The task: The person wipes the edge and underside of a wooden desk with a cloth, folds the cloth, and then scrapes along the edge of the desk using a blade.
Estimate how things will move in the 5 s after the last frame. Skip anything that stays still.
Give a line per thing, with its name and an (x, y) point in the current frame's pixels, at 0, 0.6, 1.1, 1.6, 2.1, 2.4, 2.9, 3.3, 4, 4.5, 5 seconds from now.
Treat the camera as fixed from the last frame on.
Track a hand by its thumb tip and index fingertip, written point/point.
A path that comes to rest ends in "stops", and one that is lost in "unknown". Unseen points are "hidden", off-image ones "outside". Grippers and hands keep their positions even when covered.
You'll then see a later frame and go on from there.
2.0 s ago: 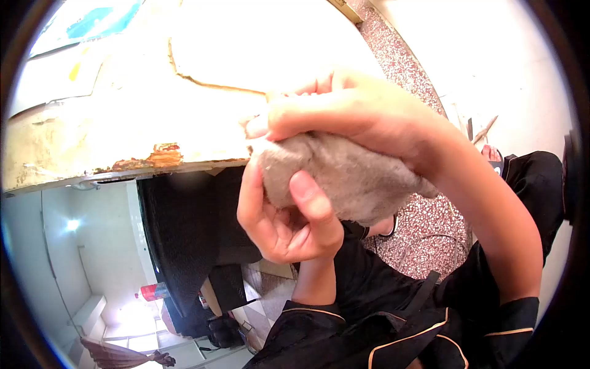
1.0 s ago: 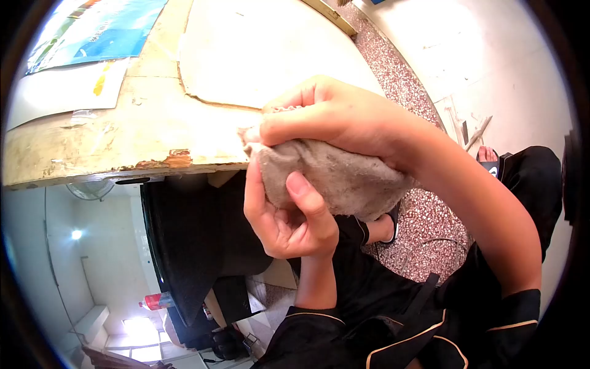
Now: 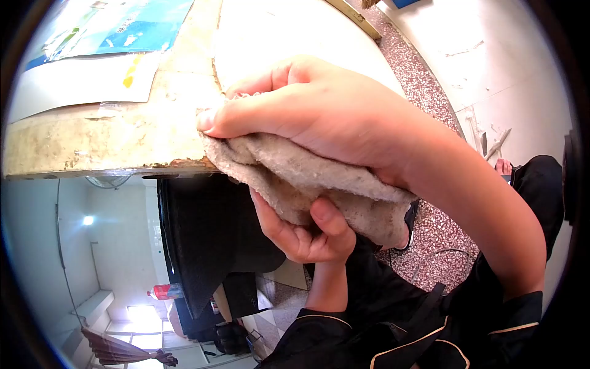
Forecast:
grey cleaning cloth: (309, 180) (348, 176) (331, 180) (346, 172) (331, 181) (325, 185) (355, 186) (328, 175) (323, 184) (375, 186) (348, 185)
left hand: (316, 199)/(236, 182) (340, 193)/(263, 173) (324, 197)/(247, 181) (338, 182)/(265, 159) (327, 198)/(257, 173) (310, 199)/(234, 172) (334, 194)/(281, 160) (308, 195)/(246, 165) (307, 207)/(243, 176) (343, 190)/(288, 151) (315, 191)/(254, 152)
right hand: (221, 128)/(226, 140) (247, 152)/(280, 154) (222, 151)/(262, 155) (246, 131)/(284, 153) (214, 153)/(258, 158) (200, 150)/(245, 151) (237, 139)/(275, 138) (201, 123)/(239, 133) (189, 144)/(229, 136) (235, 134)/(286, 150) (192, 115)/(230, 115)

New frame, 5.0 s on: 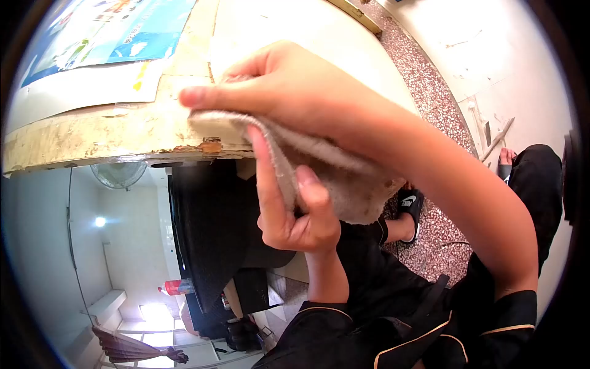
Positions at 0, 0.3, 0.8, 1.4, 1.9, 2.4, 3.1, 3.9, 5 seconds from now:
grey cleaning cloth: (327, 168) (353, 167) (306, 160) (320, 170) (346, 156) (350, 159) (373, 171) (393, 188) (373, 196)
left hand: (298, 174)/(242, 141) (315, 180)/(275, 138) (290, 180)/(239, 146) (294, 176)/(236, 140) (318, 162)/(244, 131) (332, 163)/(267, 125) (354, 175)/(304, 135) (375, 193)/(336, 155) (357, 198)/(314, 165)
right hand: (186, 112)/(223, 111) (232, 123)/(269, 135) (201, 124)/(236, 118) (200, 119)/(244, 121) (216, 113)/(271, 115) (222, 119)/(274, 125) (255, 117)/(294, 128) (289, 143)/(314, 141) (260, 153)/(285, 145)

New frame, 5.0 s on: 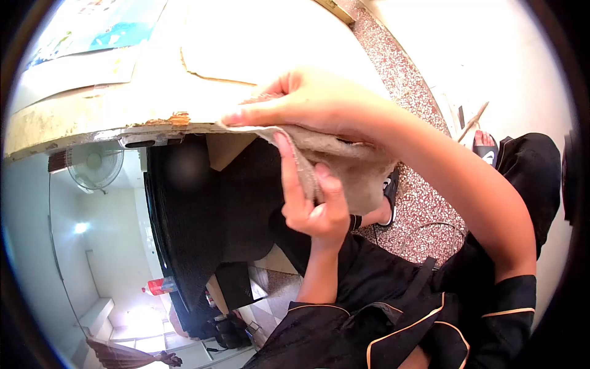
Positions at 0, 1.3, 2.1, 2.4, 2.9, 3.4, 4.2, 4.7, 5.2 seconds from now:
grey cleaning cloth: (341, 164) (321, 168) hidden hidden hidden hidden (384, 205) (414, 206) (410, 180)
left hand: (325, 167)/(281, 137) (263, 129)/(272, 120) (361, 78)/(359, 73) (468, 75)/(465, 68) (489, 83)/(486, 74) unknown
right hand: (229, 124)/(254, 121) (266, 129)/(296, 112) (269, 63)/(278, 44) (472, 72)/(463, 80) (470, 102)/(473, 97) unknown

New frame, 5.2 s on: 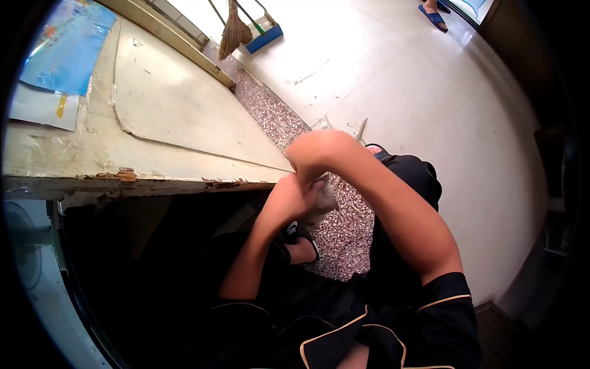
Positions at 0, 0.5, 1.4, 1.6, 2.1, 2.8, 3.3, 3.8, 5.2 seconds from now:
grey cleaning cloth: (322, 201) (314, 161) (296, 171) (286, 167) (281, 163) (296, 173) (301, 173) (298, 178) (310, 182)
left hand: (318, 185)/(318, 176) (296, 158)/(302, 157) (274, 155)/(287, 150) (274, 150)/(287, 146) (275, 151)/(285, 147) (277, 159)/(285, 155) (282, 160)/(293, 154) (281, 160)/(292, 153) (303, 181)/(307, 175)
right hand: (316, 179)/(316, 172) (289, 146)/(296, 142) (254, 153)/(266, 160) (245, 150)/(256, 157) (236, 142)/(249, 152) (241, 147)/(246, 158) (239, 152)/(253, 161) (239, 152)/(253, 163) (277, 158)/(266, 153)

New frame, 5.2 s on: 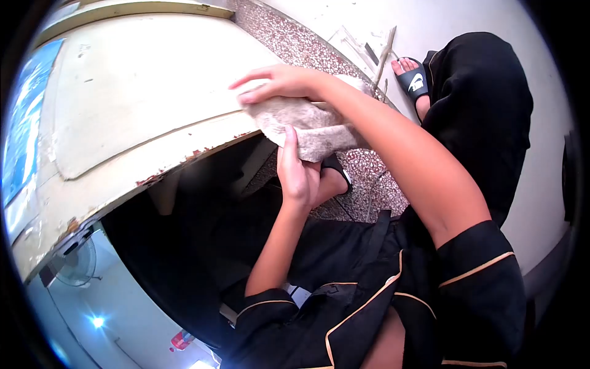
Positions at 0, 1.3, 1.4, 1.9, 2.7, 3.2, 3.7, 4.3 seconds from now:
grey cleaning cloth: (304, 125) (237, 134) (256, 126) (257, 133) (242, 141) (336, 144) (225, 143) (211, 150)
left hand: (289, 127)/(303, 114) (242, 133)/(205, 128) (249, 132)/(214, 123) (242, 131)/(208, 121) (229, 122)/(207, 112) (318, 133)/(308, 122) (207, 139)/(179, 127) (192, 156)/(173, 141)
right hand: (251, 104)/(245, 96) (176, 125)/(202, 125) (191, 117)/(213, 122) (187, 120)/(217, 120) (171, 123)/(199, 121) (291, 113)/(291, 119) (160, 128)/(178, 125) (140, 134)/(158, 125)

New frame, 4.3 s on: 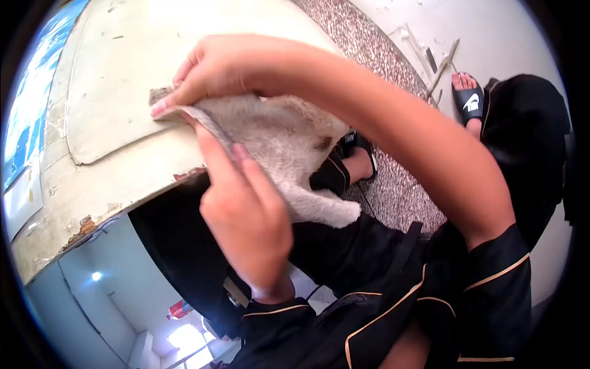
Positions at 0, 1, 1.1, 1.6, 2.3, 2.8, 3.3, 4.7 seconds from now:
grey cleaning cloth: (272, 143) (292, 126) (291, 127) (290, 129) (340, 146) (271, 169) (306, 147) (215, 208)
left hand: (252, 151)/(225, 125) (271, 136)/(226, 108) (266, 132)/(224, 111) (259, 126)/(227, 108) (341, 171)/(294, 138) (277, 181)/(233, 173) (319, 174)/(285, 158) (139, 219)/(154, 173)
right hand: (180, 110)/(203, 100) (192, 94)/(217, 91) (180, 89)/(209, 81) (164, 77)/(197, 73) (233, 124)/(267, 123) (154, 153)/(205, 130) (210, 129)/(245, 119) (114, 216)/(159, 177)

